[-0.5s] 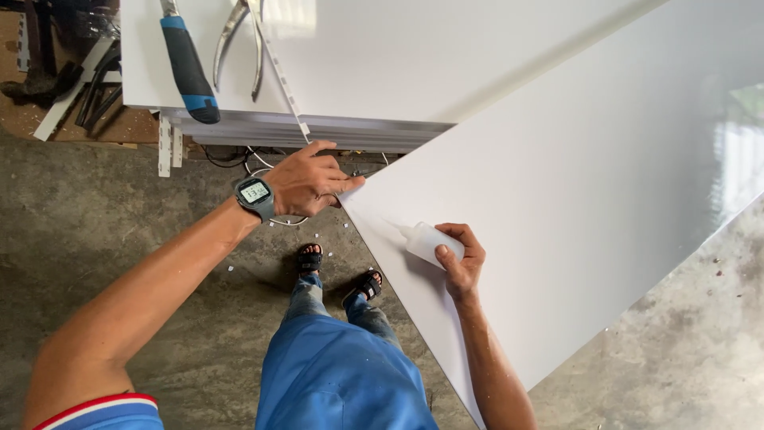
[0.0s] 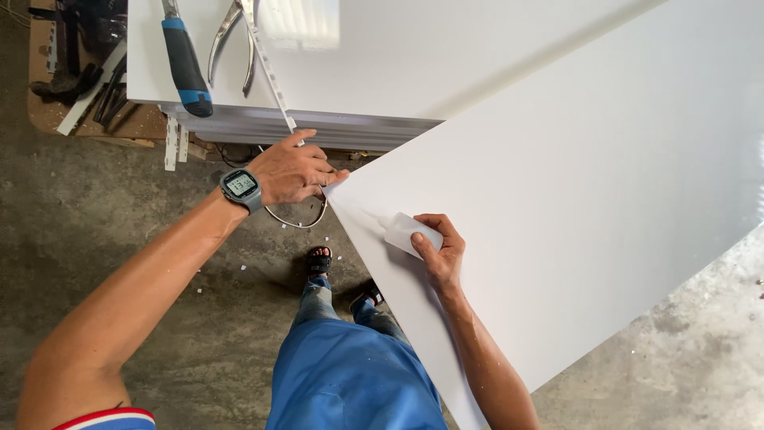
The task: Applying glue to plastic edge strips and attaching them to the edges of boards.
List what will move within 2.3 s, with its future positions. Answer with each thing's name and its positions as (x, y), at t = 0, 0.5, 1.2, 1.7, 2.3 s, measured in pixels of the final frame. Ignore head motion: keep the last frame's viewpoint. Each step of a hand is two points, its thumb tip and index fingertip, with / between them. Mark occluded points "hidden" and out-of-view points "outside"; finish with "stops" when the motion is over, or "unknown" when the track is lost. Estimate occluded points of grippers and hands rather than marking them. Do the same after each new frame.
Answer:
translucent glue bottle with needle tip: (411, 234) (422, 236) (441, 238) (443, 239) (461, 228)
white notched plastic edge strip: (278, 96) (276, 95) (290, 129) (297, 131) (291, 121)
left hand: (323, 196)/(344, 178) (316, 189)/(340, 179) (358, 229)/(318, 196) (328, 210)/(316, 186) (317, 176)/(315, 177)
right hand: (415, 234)/(416, 222) (431, 232)/(422, 224) (455, 249)/(437, 221) (459, 248)/(435, 218) (449, 244)/(471, 204)

